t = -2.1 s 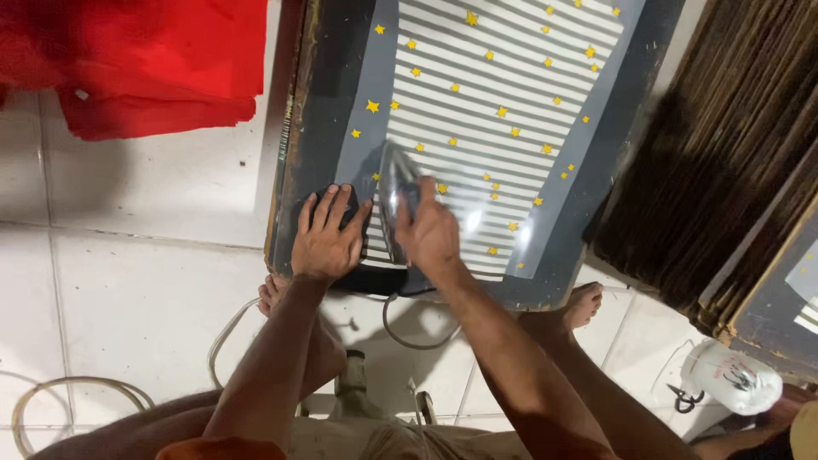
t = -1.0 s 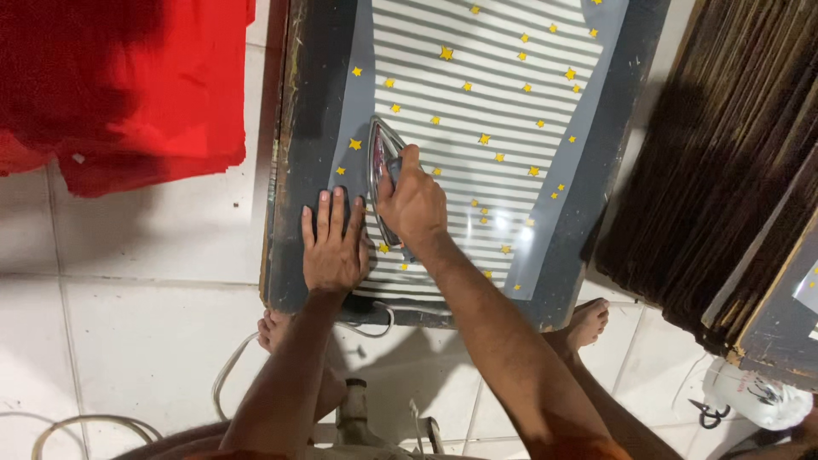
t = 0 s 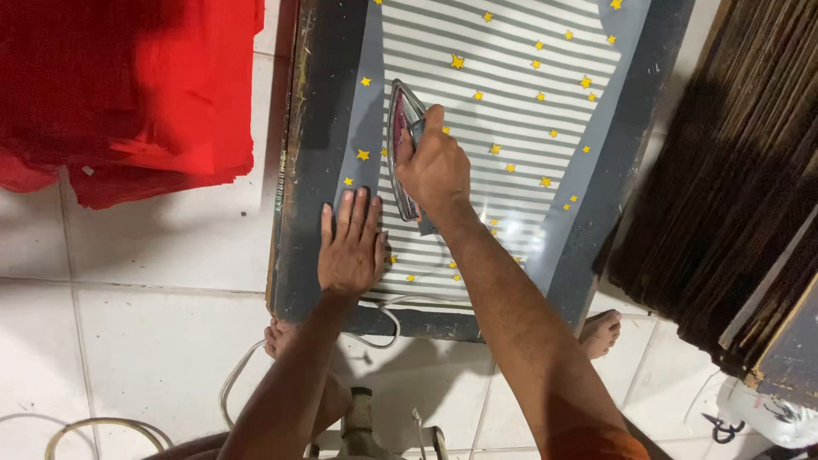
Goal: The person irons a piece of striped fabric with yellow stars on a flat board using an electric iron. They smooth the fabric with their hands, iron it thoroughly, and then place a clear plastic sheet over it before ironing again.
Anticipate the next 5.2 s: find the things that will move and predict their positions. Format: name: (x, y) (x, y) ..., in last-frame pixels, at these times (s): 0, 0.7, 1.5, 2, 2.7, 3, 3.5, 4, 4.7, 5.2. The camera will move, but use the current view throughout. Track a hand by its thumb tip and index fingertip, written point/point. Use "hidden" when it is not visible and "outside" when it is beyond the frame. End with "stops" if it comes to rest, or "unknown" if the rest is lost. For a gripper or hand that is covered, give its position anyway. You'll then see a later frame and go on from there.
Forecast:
electric iron: (412, 153) (405, 169) (479, 228) (470, 248) (533, 265) (493, 236) (532, 259) (483, 275) (459, 293) (449, 282)
left hand: (383, 240)/(379, 205) (382, 239)/(380, 204) (383, 241)/(381, 207) (383, 242)/(382, 206) (387, 239)/(384, 206) (389, 241)/(387, 206) (389, 240)/(385, 206) (385, 241)/(384, 208) (380, 244)/(376, 209) (384, 312)/(372, 291)
right hand: (407, 142)/(425, 131) (406, 160)/(427, 144) (476, 223)/(496, 214) (467, 250)/(484, 238) (534, 263)/(550, 258) (489, 246)/(505, 233) (534, 260)/(552, 254) (472, 285)/(491, 276) (440, 318)/(435, 290) (432, 300)/(419, 275)

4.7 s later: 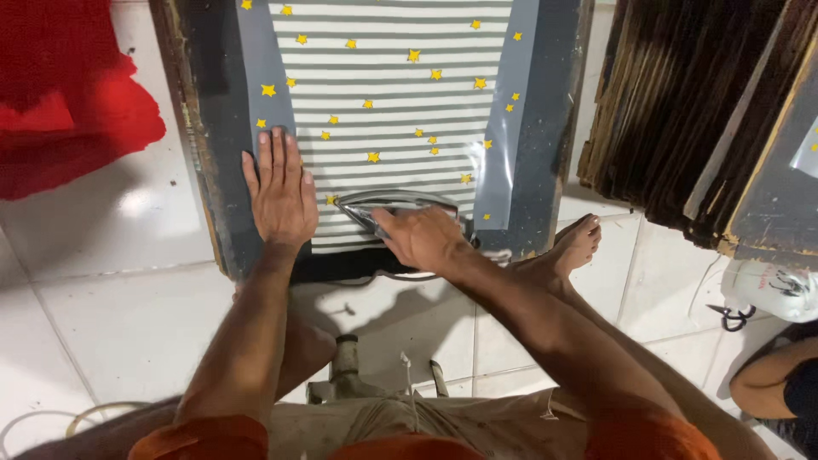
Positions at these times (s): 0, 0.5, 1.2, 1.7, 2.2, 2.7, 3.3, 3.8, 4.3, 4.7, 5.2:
electric iron: (403, 215) (395, 207) (392, 189) (449, 153) (475, 126) (476, 120) (487, 68) (503, 3) outside outside outside
left hand: (306, 177)/(292, 139) (331, 248)/(315, 230) (327, 253)/(315, 233) (331, 253)/(319, 233) (329, 255)/(316, 236) (377, 187)/(353, 144) stops
right hand: (387, 243)/(378, 215) (380, 228)/(361, 205) (380, 199)/(389, 172) (446, 150)/(475, 137) (483, 113)/(520, 101) (484, 105)/(500, 105) (492, 51)/(506, 52) outside outside outside outside

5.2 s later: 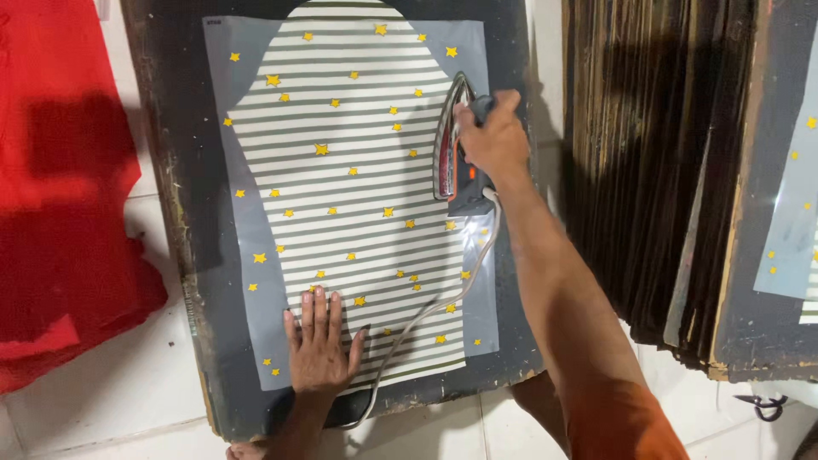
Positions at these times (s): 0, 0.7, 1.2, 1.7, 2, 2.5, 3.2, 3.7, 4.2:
electric iron: (460, 142) (415, 121) (416, 120) (414, 93) (412, 103) (400, 100) (387, 84) stops
right hand: (462, 115)/(488, 114) (415, 98)/(436, 93) (426, 106)/(442, 69) (427, 74)/(451, 38) (426, 87)/(448, 49) (406, 89)/(426, 52) (394, 62)/(412, 24) stops

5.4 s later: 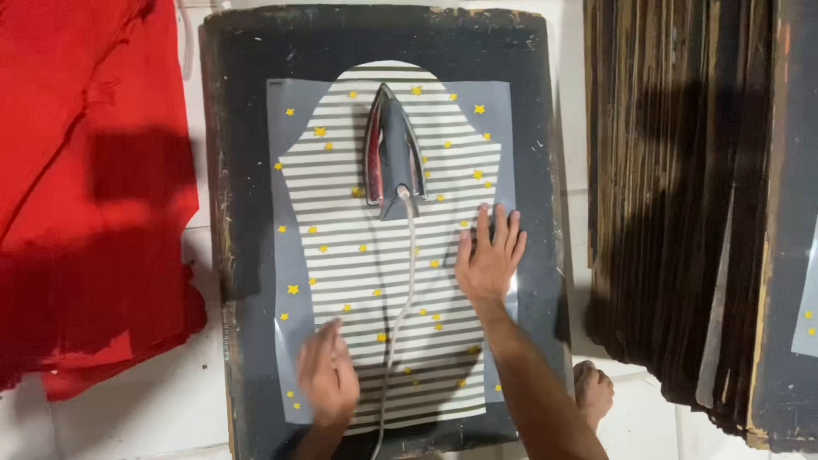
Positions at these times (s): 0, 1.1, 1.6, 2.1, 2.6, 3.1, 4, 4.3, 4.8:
electric iron: (394, 151) (346, 131) (350, 157) (322, 176) (343, 132) (370, 147) (328, 159) (320, 195) (353, 176)
left hand: (346, 341)/(342, 319) (349, 145)/(338, 82) (349, 166)/(338, 100) (328, 184)/(312, 132) (350, 136)/(326, 72) (373, 150)/(363, 97) (325, 166)/(315, 112) (310, 221)/(299, 159) (360, 193)/(340, 134)

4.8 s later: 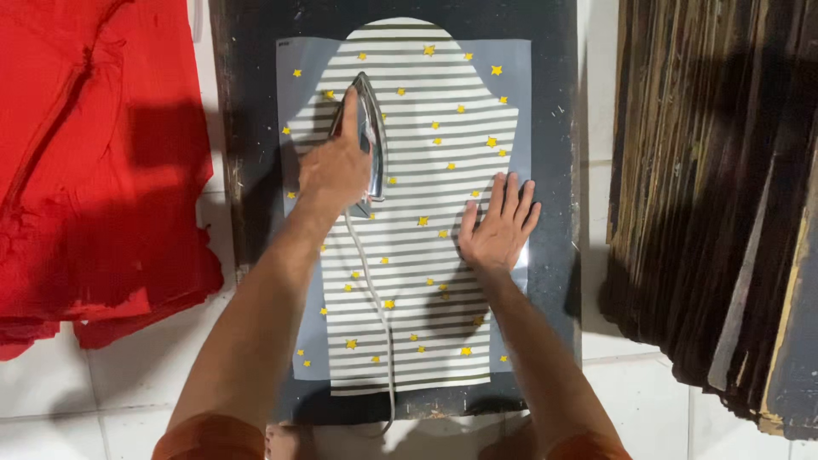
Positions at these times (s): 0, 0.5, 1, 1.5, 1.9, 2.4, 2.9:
electric iron: (363, 142) (375, 158) (329, 187) (323, 222) (358, 266) (360, 298) (345, 324)
left hand: (368, 158)/(347, 96) (377, 170)/(366, 117) (321, 216)/(304, 154) (318, 251)/(296, 192) (368, 274)/(338, 227) (361, 331)/(347, 275) (341, 359)/(323, 305)
right hand: (471, 210)/(500, 181) (471, 209)/(500, 181) (472, 210)/(500, 182) (473, 212)/(504, 183) (469, 214)/(503, 182) (469, 213)/(505, 182) (482, 209)/(524, 180)

